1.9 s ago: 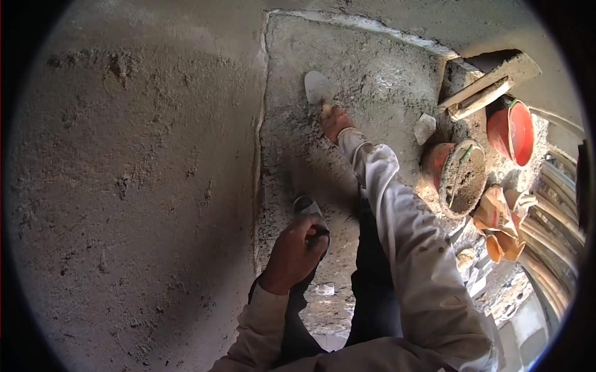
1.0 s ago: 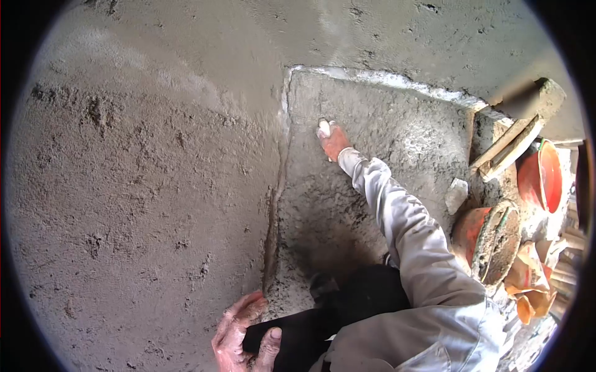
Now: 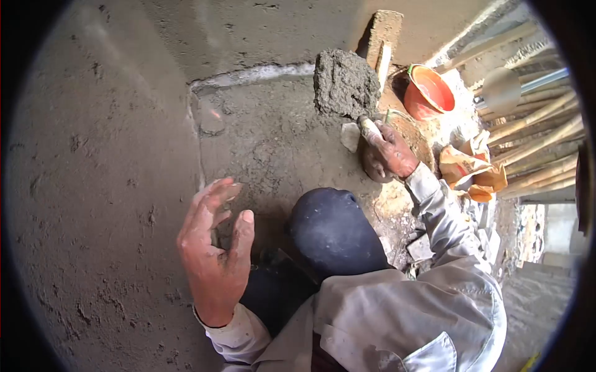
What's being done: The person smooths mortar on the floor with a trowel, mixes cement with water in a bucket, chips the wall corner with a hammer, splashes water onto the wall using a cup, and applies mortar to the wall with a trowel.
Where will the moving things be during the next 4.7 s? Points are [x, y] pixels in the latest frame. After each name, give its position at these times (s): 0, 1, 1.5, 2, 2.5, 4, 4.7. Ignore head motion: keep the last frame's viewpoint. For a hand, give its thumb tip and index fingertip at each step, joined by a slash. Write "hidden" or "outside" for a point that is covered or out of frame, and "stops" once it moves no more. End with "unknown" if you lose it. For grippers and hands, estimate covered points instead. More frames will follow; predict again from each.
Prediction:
steel trowel with wooden handle: [352, 98] [296, 127] [228, 114] [277, 105] [437, 137] [254, 124] [249, 142]
left hand: [247, 211]/[234, 187] [233, 192]/[220, 178] [205, 205]/[190, 197] [221, 197]/[208, 184] [237, 189]/[222, 175] [245, 176]/[230, 173] [227, 187]/[209, 188]
right hand: [368, 133]/[368, 140] [309, 142]/[312, 143] [231, 120]/[234, 112] [293, 120]/[293, 115] [434, 176]/[445, 165] [256, 144]/[255, 129] [247, 151]/[252, 145]

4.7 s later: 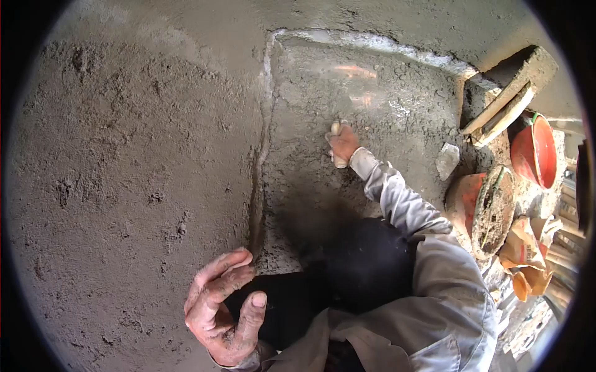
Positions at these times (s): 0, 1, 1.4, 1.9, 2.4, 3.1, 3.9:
steel trowel with wooden handle: [334, 124] [503, 202] [529, 237] [340, 124] [304, 91] [518, 237] [504, 274]
left hand: [271, 294]/[248, 273] [285, 354]/[273, 336] [280, 346]/[270, 326] [259, 332]/[237, 310] [270, 238]/[261, 226] [440, 306]/[437, 288] [496, 195]/[487, 178]
right hand: [328, 134]/[337, 127] [470, 246]/[487, 223] [492, 267]/[514, 258] [334, 130]/[338, 129] [309, 121]/[311, 113] [505, 288]/[518, 275] [507, 268]/[504, 270]

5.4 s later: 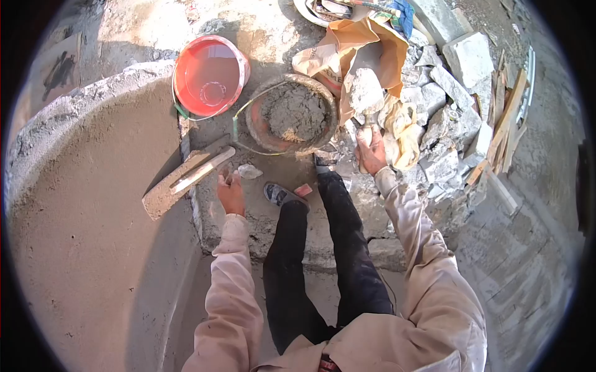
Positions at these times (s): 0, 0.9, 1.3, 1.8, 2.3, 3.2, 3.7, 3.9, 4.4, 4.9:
steel trowel with wooden handle: [366, 102] [292, 110] [311, 146] [311, 146] [311, 146] [305, 146] [306, 124] [303, 139] [313, 113] [326, 121]
mortar-caked orange bucket: [292, 114] [292, 114] [292, 114] [292, 114] [292, 114] [292, 114] [288, 117] [285, 124] [287, 136] [291, 129]
clear plastic cup with red label: [212, 94] [212, 94] [213, 91] [218, 100] [260, 87] [212, 118] stops
left hand: [235, 172]/[227, 167] [235, 249]/[233, 245] [235, 261]/[234, 258] [228, 258]/[226, 254] [229, 214]/[228, 207] [250, 170]/[231, 165] [265, 141]/[259, 130] [265, 148]/[257, 139] [279, 160]/[266, 152] [280, 155]/[273, 143]
right hand: [358, 134]/[360, 132] [284, 123]/[286, 106] [212, 85]/[212, 78] [232, 100]/[232, 94] [283, 100]/[280, 97] [308, 164]/[325, 153] [320, 136]/[317, 127] [319, 155]/[316, 149] [320, 118]/[319, 113] [347, 145]/[337, 129]

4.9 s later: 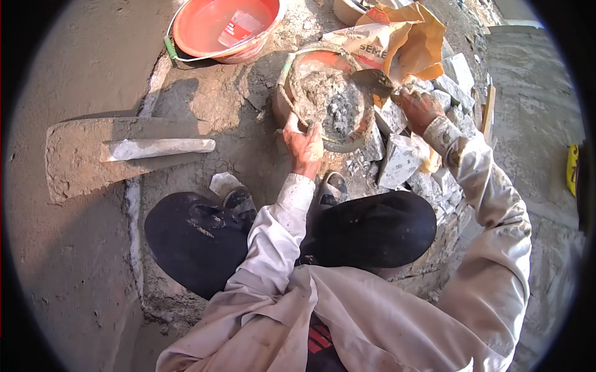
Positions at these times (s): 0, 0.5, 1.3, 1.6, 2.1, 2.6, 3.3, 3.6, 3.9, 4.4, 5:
steel trowel with wooden handle: [378, 86] [369, 135] [361, 108] [337, 130] [331, 96] [349, 100] [321, 98] [341, 107] [353, 90] [337, 130] [334, 104]
mortar-caked orange bucket: [325, 99] [324, 99] [324, 102] [323, 105] [322, 97] [325, 100] [313, 105] [319, 103] [322, 101] [318, 101] [315, 98]
left hand: [315, 123]/[304, 106] [309, 126]/[295, 105] [311, 131]/[293, 107] [311, 144]/[294, 116] [297, 138]/[284, 111] [304, 135]/[289, 109] [298, 141]/[278, 112] [306, 138]/[291, 113] [309, 141]/[294, 113] [299, 140]/[283, 112] [287, 137]/[273, 109]
right hand: [406, 113]/[396, 92] [389, 161]/[386, 144] [411, 127]/[398, 113] [354, 141]/[355, 135] [350, 134]/[346, 130] [379, 104]/[377, 97] [341, 86]/[335, 81] [372, 129]/[362, 120] [383, 97]/[370, 90] [351, 150]/[355, 150] [356, 134]/[346, 134]

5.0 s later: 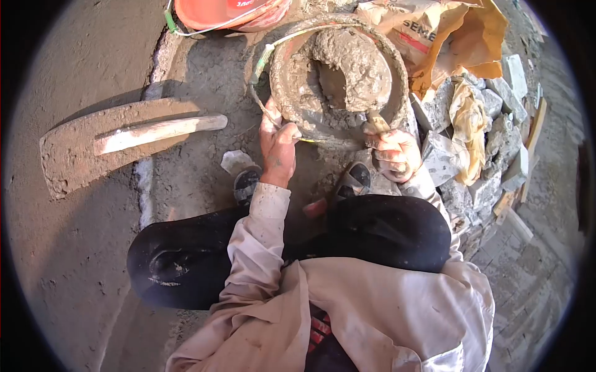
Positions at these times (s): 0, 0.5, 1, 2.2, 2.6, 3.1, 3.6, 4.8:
steel trowel with wooden handle: [361, 91] [370, 93] [364, 58] [357, 129] [391, 95] [381, 83] [360, 58] hidden
mortar-caked orange bucket: [337, 81] [341, 81] [340, 81] [355, 87] [338, 79] stops
left hand: [297, 127]/[284, 91] [304, 121]/[285, 87] [303, 123]/[279, 89] [326, 143]/[304, 107] [301, 126]/[279, 87] [303, 121]/[262, 102] [77, 296]/[54, 224] outside/[109, 369]
right hand: [384, 133]/[372, 131] [402, 116]/[398, 102] [381, 53]/[377, 37] [365, 134]/[373, 138] [426, 127]/[410, 147] [416, 120]/[419, 108] [367, 70]/[371, 56] unknown

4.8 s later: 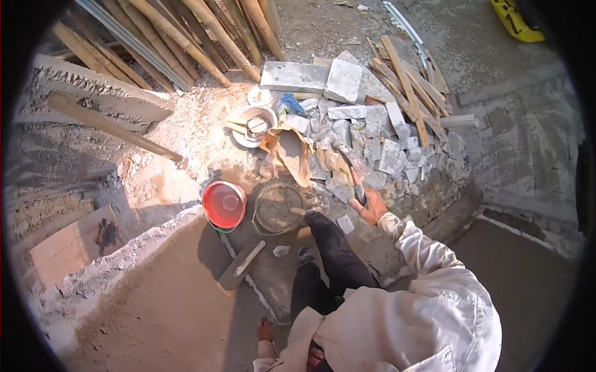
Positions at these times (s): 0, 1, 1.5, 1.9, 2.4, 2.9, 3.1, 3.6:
claw hammer with red and blue handle: [353, 174] [483, 244] [507, 260] [563, 253] hidden hidden hidden hidden
left hand: [270, 323]/[266, 318] [403, 218]/[401, 211] [487, 194]/[486, 189] unknown
right hand: [355, 199]/[360, 191] [435, 298]/[431, 299] [505, 267]/[501, 269] unknown

